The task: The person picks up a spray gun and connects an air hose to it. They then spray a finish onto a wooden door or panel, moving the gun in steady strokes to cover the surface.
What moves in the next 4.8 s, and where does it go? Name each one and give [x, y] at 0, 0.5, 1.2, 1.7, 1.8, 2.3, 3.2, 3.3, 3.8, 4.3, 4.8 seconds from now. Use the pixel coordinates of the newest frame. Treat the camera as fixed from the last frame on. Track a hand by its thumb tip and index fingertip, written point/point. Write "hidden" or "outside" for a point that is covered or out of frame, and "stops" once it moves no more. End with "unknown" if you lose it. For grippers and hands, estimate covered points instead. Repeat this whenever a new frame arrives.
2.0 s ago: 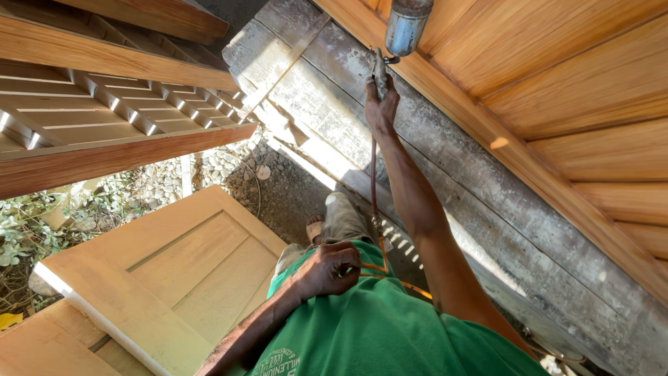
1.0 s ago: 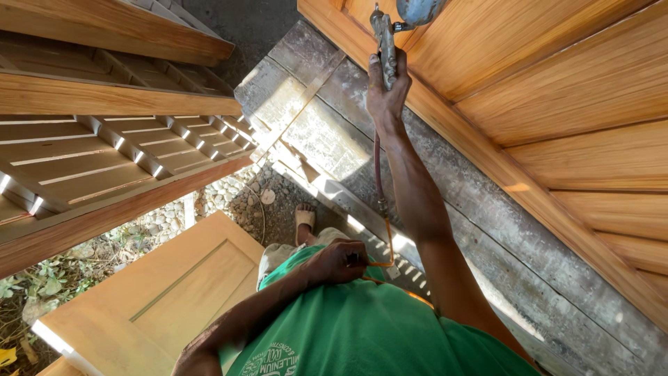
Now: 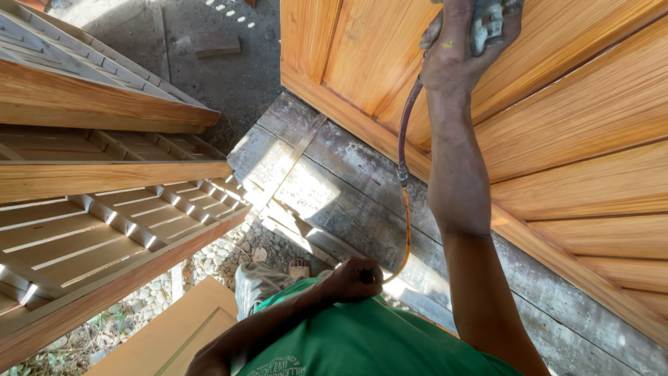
metal spray gun with paint cup: [486, 21] [486, 175] [348, 181] [383, 234] [380, 233] [395, 214] outside outside [322, 18] outside outside
orange air hose: [407, 214] [459, 331] [369, 275] [386, 290] [388, 301] [393, 314] [309, 249] [299, 248] [291, 225] [277, 211] [264, 210]
left hand: [378, 288]/[377, 285] [336, 241]/[337, 221] [333, 137]/[341, 104] [377, 195]/[387, 194] [369, 203]/[383, 198] [348, 231]/[361, 236] [316, 276]/[302, 276] [298, 273]/[284, 269] [250, 242]/[243, 238] [259, 216]/[252, 230] [246, 218]/[245, 229]
right hand: outside [446, 194]/[441, 169] [338, 187]/[353, 177] [362, 238]/[361, 238] [356, 239]/[353, 245] [370, 222]/[358, 208] outside outside [273, 19]/[332, 21] outside outside

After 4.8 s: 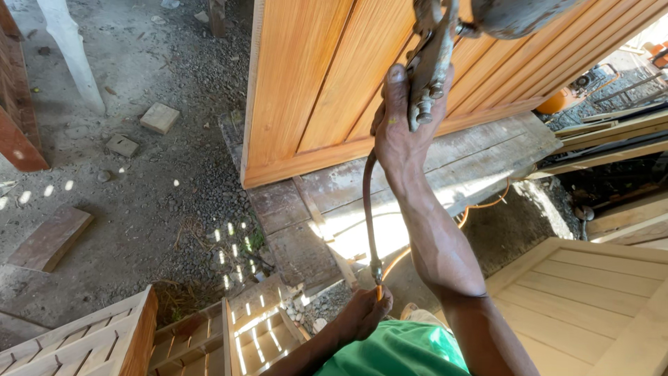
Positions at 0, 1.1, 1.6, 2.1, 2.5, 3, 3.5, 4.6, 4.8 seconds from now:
metal spray gun with paint cup: [435, 52] [415, 88] [360, 147] [328, 180] [316, 195] [342, 158] [521, 90] [545, 192] [549, 197]
orange air hose: [381, 282] [382, 299] [368, 321] [359, 340] [355, 347] [361, 316] [394, 276] [421, 244] [424, 245]
left hand: [387, 299]/[384, 310] [392, 322]/[384, 327] [372, 347]/[369, 353] [350, 373]/[350, 375] outside [349, 342]/[350, 344] [393, 307]/[393, 307] [426, 225]/[435, 234] [431, 229]/[438, 232]
right hand: [393, 72]/[417, 51] [382, 97]/[387, 105] [337, 159]/[347, 155] [311, 191]/[316, 198] [301, 206]/[303, 207] [319, 172]/[321, 174] [489, 87]/[472, 86] [500, 212]/[494, 167] [498, 221]/[488, 174]

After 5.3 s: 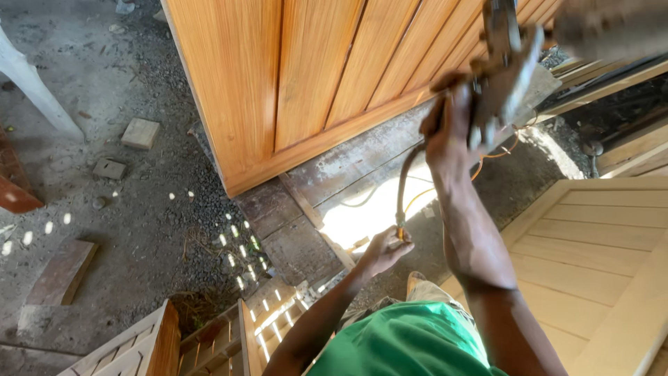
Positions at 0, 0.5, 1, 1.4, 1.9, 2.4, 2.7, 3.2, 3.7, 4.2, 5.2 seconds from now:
metal spray gun with paint cup: [508, 75] [468, 30] [424, 87] [384, 129] [354, 155] [365, 144] [434, 95] [608, 35] [543, 46] [459, 102] [430, 115]
orange air hose: [401, 226] [406, 234] [396, 272] [389, 299] [384, 321] [383, 313] [388, 277] [449, 231] [463, 239] [475, 279] [467, 290]
left hand: [413, 244]/[410, 240] [412, 258]/[414, 253] [399, 296]/[399, 292] [388, 323]/[389, 319] [379, 344]/[385, 339] [378, 333]/[383, 328] [391, 298]/[394, 294] [434, 279]/[430, 276] [442, 286]/[439, 280] [428, 304]/[430, 299] [429, 315]/[428, 308]
right hand: [458, 91]/[449, 80] [440, 9]/[439, 19] [398, 90]/[409, 77] [366, 139]/[373, 140] [340, 161]/[343, 164] [349, 150]/[346, 162] [412, 88]/[403, 108] [600, 3]/[543, 37] [529, 12]/[503, 36] [439, 95]/[439, 107] [416, 117]/[418, 118]

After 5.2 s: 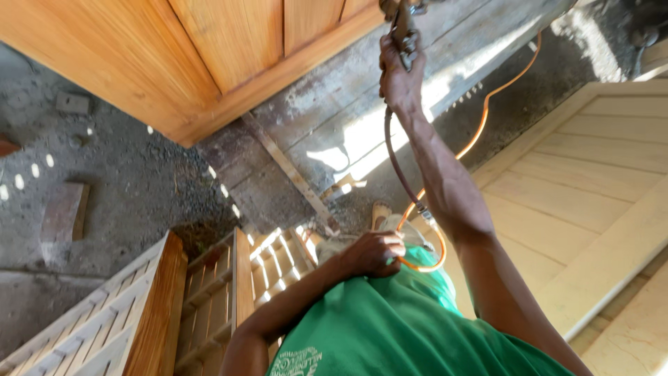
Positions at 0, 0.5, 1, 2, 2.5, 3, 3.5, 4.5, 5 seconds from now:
metal spray gun with paint cup: [404, 25] hidden hidden outside outside outside outside outside hidden
orange air hose: [440, 238] [450, 192] [465, 192] [466, 206] [504, 137] [507, 161] [494, 190] [499, 151] [550, 105]
left hand: [398, 262]/[398, 255] [414, 246]/[414, 239] [421, 247]/[418, 242] [425, 225]/[418, 220] [461, 197]/[447, 194] [462, 211]/[452, 209] [455, 221]/[446, 217] [471, 205]/[459, 206] [510, 173]/[501, 168]

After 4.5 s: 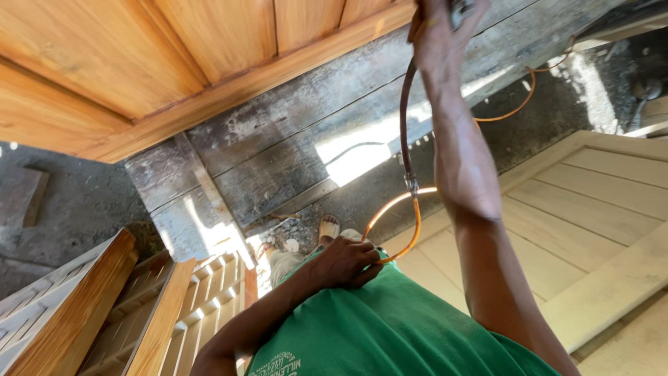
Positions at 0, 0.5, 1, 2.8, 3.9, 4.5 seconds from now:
metal spray gun with paint cup: [457, 10] hidden hidden hidden outside outside
orange air hose: [417, 215] [468, 179] [475, 180] [462, 199] [553, 155] [539, 180]
left hand: [379, 267]/[369, 266] [419, 243]/[413, 235] [424, 236]/[426, 227] [412, 254]/[416, 246] [492, 197]/[510, 191] [496, 212]/[499, 204]

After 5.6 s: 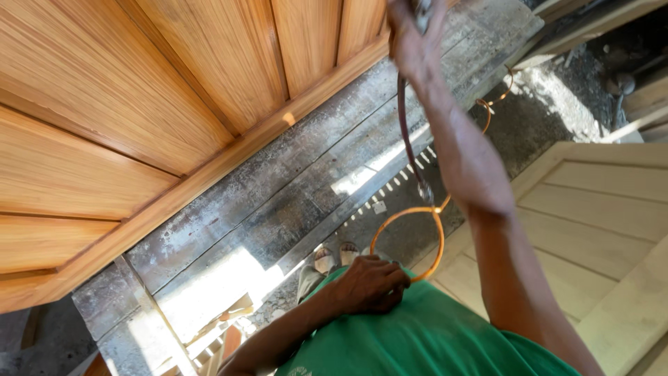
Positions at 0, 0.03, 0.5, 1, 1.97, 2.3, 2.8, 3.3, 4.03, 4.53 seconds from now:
metal spray gun with paint cup: [422, 13] [422, 13] hidden hidden [434, 44] outside hidden hidden [466, 26] outside
orange air hose: [439, 230] [440, 229] [461, 202] [492, 185] [512, 201] [514, 150] [535, 112] [527, 134] [496, 170] [515, 144]
left hand: [399, 289]/[402, 284] [399, 288]/[402, 283] [401, 269]/[421, 251] [434, 234]/[451, 226] [476, 219]/[483, 210] [475, 206]/[484, 200] [479, 182]/[485, 176] [475, 187]/[480, 180] [459, 206]/[460, 196] [472, 201]/[476, 193]

